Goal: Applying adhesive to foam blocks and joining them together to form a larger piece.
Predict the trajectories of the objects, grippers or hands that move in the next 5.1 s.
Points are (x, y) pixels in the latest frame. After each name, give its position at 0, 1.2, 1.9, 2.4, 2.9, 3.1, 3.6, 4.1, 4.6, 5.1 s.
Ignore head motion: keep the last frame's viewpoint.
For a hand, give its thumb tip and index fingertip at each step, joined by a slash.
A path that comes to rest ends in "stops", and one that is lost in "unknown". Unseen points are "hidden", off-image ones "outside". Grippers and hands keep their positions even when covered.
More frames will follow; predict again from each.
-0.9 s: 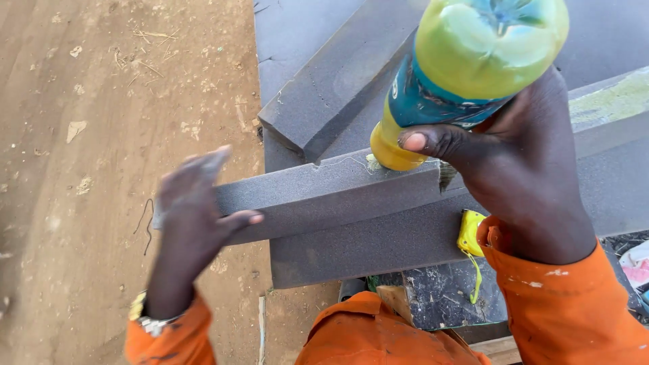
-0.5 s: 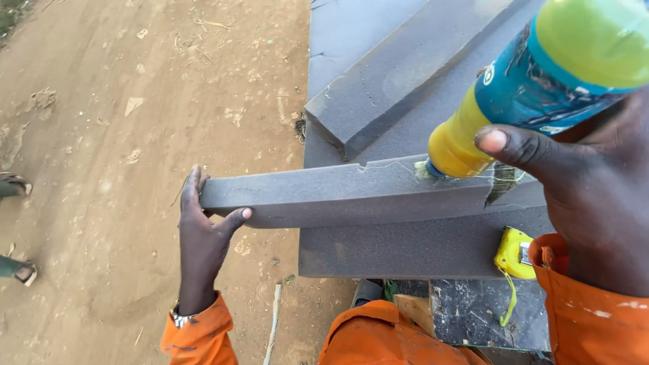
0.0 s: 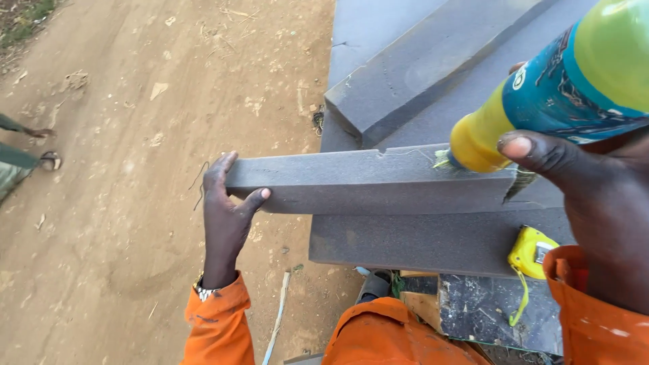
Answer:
plastic glue bottle with blue label: (558, 89) (493, 96) (209, 84) (126, 69) (112, 74) (99, 85) (117, 75) (160, 55) (219, 41) (516, 12)
long grey foam strip: (380, 182) (364, 171) (354, 162) (336, 155) (342, 150) (340, 149) (361, 147) (361, 144) (326, 149) (325, 148)
left hand: (268, 190)/(235, 153) (268, 184)/(233, 148) (236, 185)/(210, 154) (233, 184)/(213, 154) (235, 178)/(216, 151) (236, 176)/(218, 151) (234, 176)/(216, 148) (234, 173)/(212, 142) stops
right hand: (503, 132)/(524, 77) (441, 147)/(458, 91) (184, 135)/(200, 44) (116, 117)/(113, 21) (105, 119)/(102, 19) (100, 136)/(79, 30) (116, 134)/(89, 22) (153, 102)/(139, 18) (199, 84)/(202, 10) (478, 63)/outside

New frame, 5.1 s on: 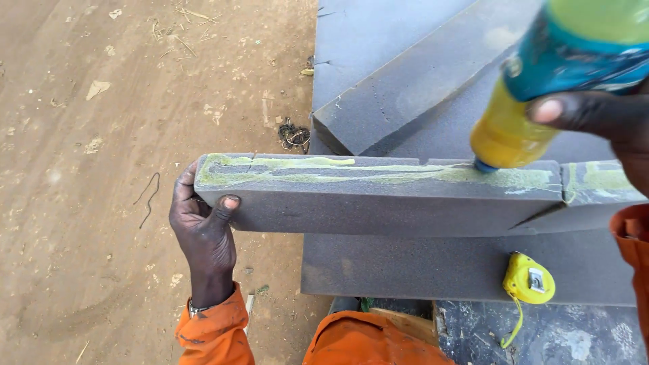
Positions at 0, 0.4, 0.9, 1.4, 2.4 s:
plastic glue bottle with blue label: (568, 61) (484, 70) (469, 83) (601, 100) (597, 77)
long grey foam strip: (406, 195) (395, 203) (404, 204) (401, 196) (393, 191)
left hand: (236, 198)/(205, 162) (236, 196)/(201, 161) (233, 197)/(200, 162) (234, 191)/(201, 157) (233, 184)/(213, 164)
right hand: (529, 105)/(528, 40) (438, 116)/(444, 54) (433, 148)/(427, 71) (556, 156)/(565, 62) (580, 121)/(555, 60)

